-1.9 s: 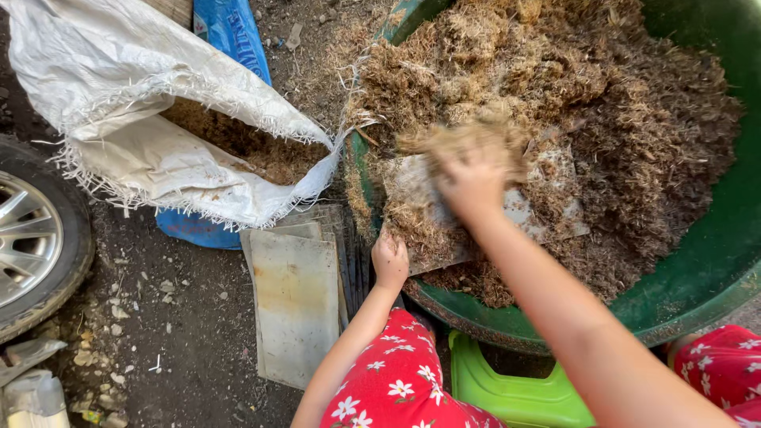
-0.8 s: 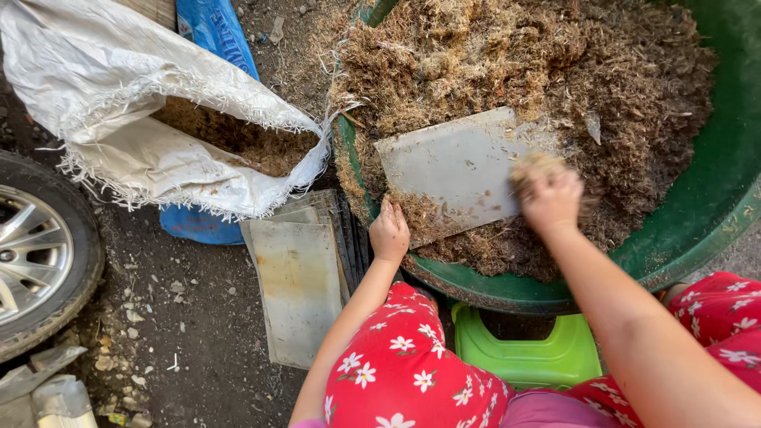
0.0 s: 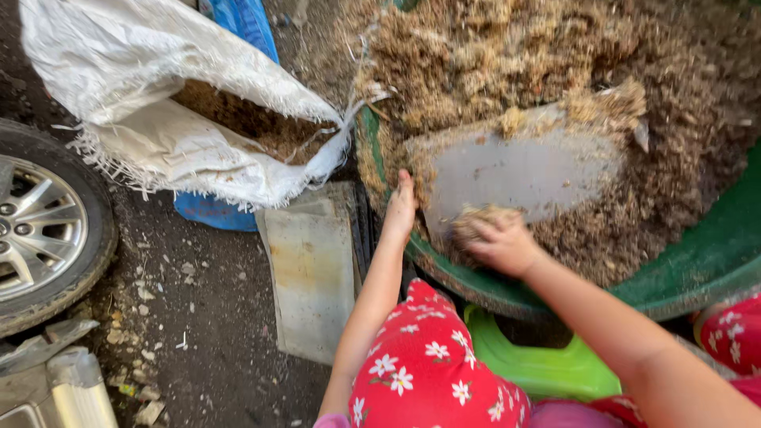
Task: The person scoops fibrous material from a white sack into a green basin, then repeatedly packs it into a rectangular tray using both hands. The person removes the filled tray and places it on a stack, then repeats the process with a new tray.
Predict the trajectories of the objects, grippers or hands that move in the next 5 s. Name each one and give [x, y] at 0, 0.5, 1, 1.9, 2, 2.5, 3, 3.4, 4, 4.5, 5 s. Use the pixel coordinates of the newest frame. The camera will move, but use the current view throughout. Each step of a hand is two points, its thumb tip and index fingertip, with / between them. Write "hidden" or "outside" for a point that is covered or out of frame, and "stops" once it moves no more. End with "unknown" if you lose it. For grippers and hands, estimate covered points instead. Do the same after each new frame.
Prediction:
rectangular metal tray: [517, 172] [516, 163] [467, 160] [459, 156] [455, 152] [460, 151] [465, 147] [459, 159] [470, 149] [464, 145] [465, 145]
clump of brown fibre: [478, 226] [448, 181] [621, 76] [536, 105] [468, 135] [636, 128] [637, 128] [637, 128] [637, 128] [637, 128] [660, 142]
left hand: [405, 168]/[415, 194] [426, 190]/[412, 172] [389, 181]/[372, 166] [379, 181]/[365, 169] [379, 180]/[366, 170] [384, 185]/[370, 172] [384, 182]/[371, 169] [380, 182]/[375, 174] [378, 181]/[380, 176] [378, 178]/[383, 180] [381, 162]/[369, 163]
right hand: [477, 253]/[469, 243] [441, 208]/[435, 194] [600, 107]/[598, 87] [514, 128]/[521, 102] [452, 164]/[457, 136] [551, 127]/[572, 93] [405, 183]/[398, 146] [493, 84]/[519, 56] [408, 199]/[388, 177] [456, 149]/[498, 113] [572, 128]/[602, 83]

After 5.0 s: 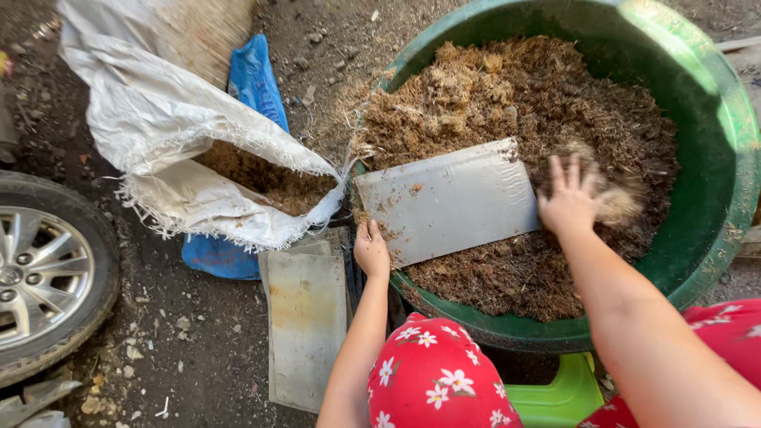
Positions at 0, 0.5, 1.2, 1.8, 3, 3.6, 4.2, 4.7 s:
rectangular metal tray: [446, 202] [448, 119] [423, 172] [449, 210] [460, 211] [429, 225] [429, 215] [432, 210]
clump of brown fibre: [604, 196] [587, 198] [589, 197] [433, 208] [526, 151] [391, 179] [497, 168] [491, 173]
left hand: [373, 216]/[364, 218] [366, 117]/[350, 101] [349, 193]/[355, 188] [378, 231]/[366, 219] [406, 233]/[406, 228] [369, 259]/[356, 251] [384, 246]/[380, 236] [385, 241]/[380, 230]
right hand: [534, 188]/[553, 152] [554, 232]/[559, 198] [557, 225]/[558, 190] [412, 219]/[424, 172] [505, 167]/[504, 148] [388, 201]/[375, 186] [469, 179]/[473, 169] [460, 206]/[459, 188]

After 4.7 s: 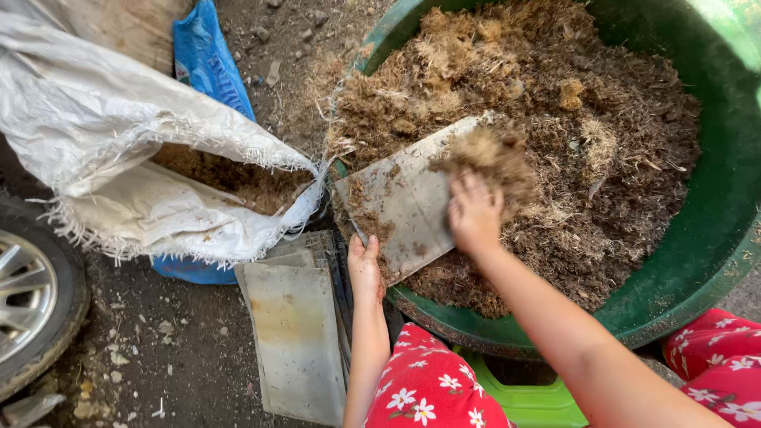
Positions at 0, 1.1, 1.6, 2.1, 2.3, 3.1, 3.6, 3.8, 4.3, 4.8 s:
rectangular metal tray: [422, 200] [431, 196] [437, 193] [428, 205] [425, 208] [425, 203] [426, 207] [440, 195] [449, 194] [449, 197]
clump of brown fibre: [487, 160] [468, 185] [374, 208] hidden hidden hidden [403, 131] [356, 183] [550, 95] [484, 65]
left hand: [374, 237]/[367, 225] [345, 234]/[369, 214] [349, 235]/[375, 216] [355, 237]/[374, 219] [357, 236]/[373, 221] [356, 235]/[372, 214] [355, 236]/[369, 222] [352, 239]/[370, 222] [366, 238]/[375, 224] [392, 240]/[378, 229]
right hand: [453, 197]/[452, 175] [466, 196]/[451, 155] [389, 250]/[362, 235] [475, 164]/[490, 165] [455, 216]/[474, 214] [426, 154]/[413, 129] [393, 163]/[384, 142] [364, 206]/[349, 184] [526, 126]/[524, 99] [472, 89]/[475, 49]

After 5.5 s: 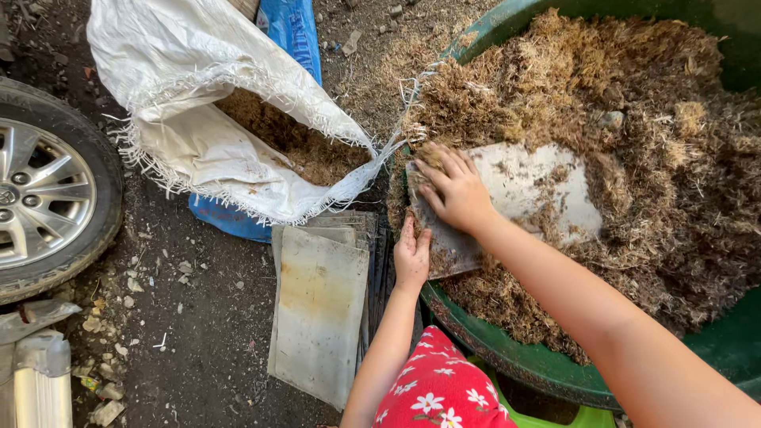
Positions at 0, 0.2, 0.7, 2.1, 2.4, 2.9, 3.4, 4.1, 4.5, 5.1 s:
rectangular metal tray: [505, 200] [507, 199] [508, 200] [501, 207] [507, 207] [498, 213] [436, 230] [463, 221] [469, 216] [479, 216]
clump of brown fibre: [434, 158] [416, 166] [462, 134] [513, 214] [451, 225] [611, 183] hidden hidden hidden hidden
left hand: [428, 228]/[411, 211] [434, 228]/[412, 211] [437, 237]/[416, 224] [395, 245]/[415, 231] [391, 232]/[422, 220] [429, 231]/[411, 218] [357, 240]/[347, 237] [370, 229]/[362, 223] [382, 232]/[371, 225] [384, 235]/[371, 229]
right hand: [423, 190]/[418, 163] [415, 181]/[410, 162] [441, 147]/[440, 132] [498, 210]/[497, 215] [435, 243]/[436, 238] [594, 194]/[595, 169] [463, 205]/[453, 175] [587, 257]/[605, 239] [455, 235]/[454, 210] [433, 201]/[429, 173]

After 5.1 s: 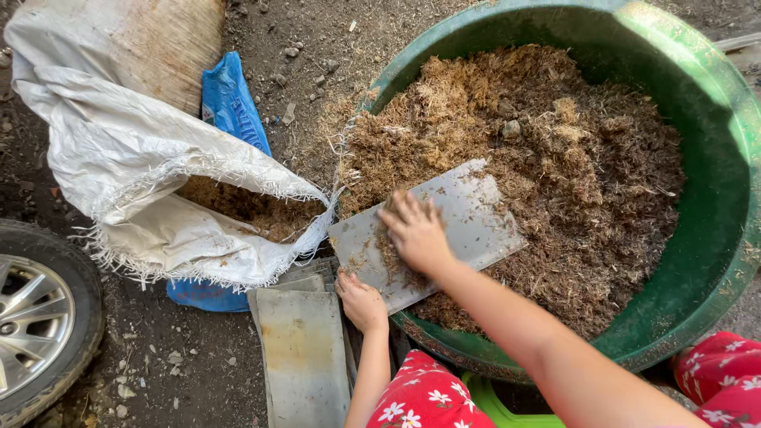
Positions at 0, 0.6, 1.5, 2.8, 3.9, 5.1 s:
rectangular metal tray: [428, 235] [427, 217] [330, 151] [272, 322] stops
brown-stained rectangular metal tray: [747, 65] [747, 65] [747, 65] [747, 65] [727, 139] outside
left hand: [354, 275]/[342, 272] [351, 215]/[342, 213] [250, 130]/[208, 114] [394, 155]/[360, 115] [436, 190]/[422, 153] [462, 184]/[449, 146]
right hand: [388, 233]/[378, 209] [550, 192]/[526, 163] [577, 150]/[548, 120] [630, 151]/[612, 104] outside outside/[732, 219]

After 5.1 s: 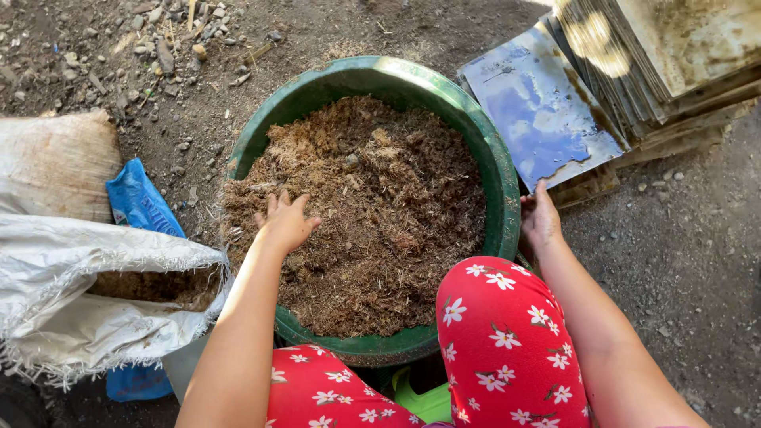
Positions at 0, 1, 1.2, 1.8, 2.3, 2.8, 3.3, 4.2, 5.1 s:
brown-stained rectangular metal tray: [541, 109] [410, 111] [368, 111] [307, 214] [319, 210] [325, 223] [341, 210] [345, 211] [340, 218]
left hand: [320, 219]/[305, 192] [267, 229]/[246, 205] [262, 237]/[245, 217] [296, 260]/[292, 255] [310, 262]/[303, 258] [319, 277]/[319, 272] [331, 292]/[313, 286] stops

